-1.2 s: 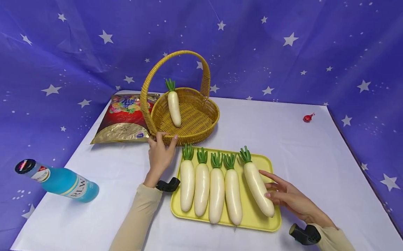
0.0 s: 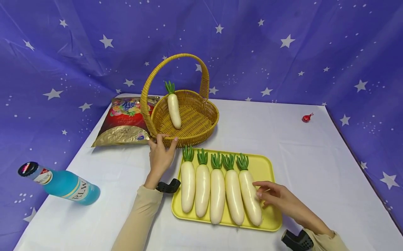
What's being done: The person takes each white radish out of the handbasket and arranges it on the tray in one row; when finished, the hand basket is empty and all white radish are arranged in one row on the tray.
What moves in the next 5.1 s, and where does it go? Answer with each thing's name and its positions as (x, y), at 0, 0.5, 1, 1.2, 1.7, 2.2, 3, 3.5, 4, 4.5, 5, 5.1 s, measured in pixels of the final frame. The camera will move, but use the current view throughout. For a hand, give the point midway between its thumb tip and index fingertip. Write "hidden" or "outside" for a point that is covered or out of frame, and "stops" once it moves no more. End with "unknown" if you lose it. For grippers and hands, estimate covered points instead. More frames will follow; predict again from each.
white radish with green leaves: (174, 109) (174, 109) (174, 109) (174, 109) (174, 109) (174, 109) (170, 110) (170, 110) (174, 106) (190, 106) (245, 136) (252, 148)
right hand: (255, 189) (240, 175) (217, 136) (211, 114) (195, 98) (186, 104) (176, 113) (173, 113) (177, 106) (196, 105) (250, 138) (258, 149)

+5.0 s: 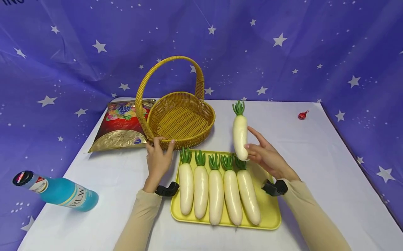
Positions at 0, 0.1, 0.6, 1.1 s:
white radish with green leaves: (240, 135) (248, 147) (263, 189) (263, 196)
right hand: (246, 137) (253, 148) (269, 190) (265, 196)

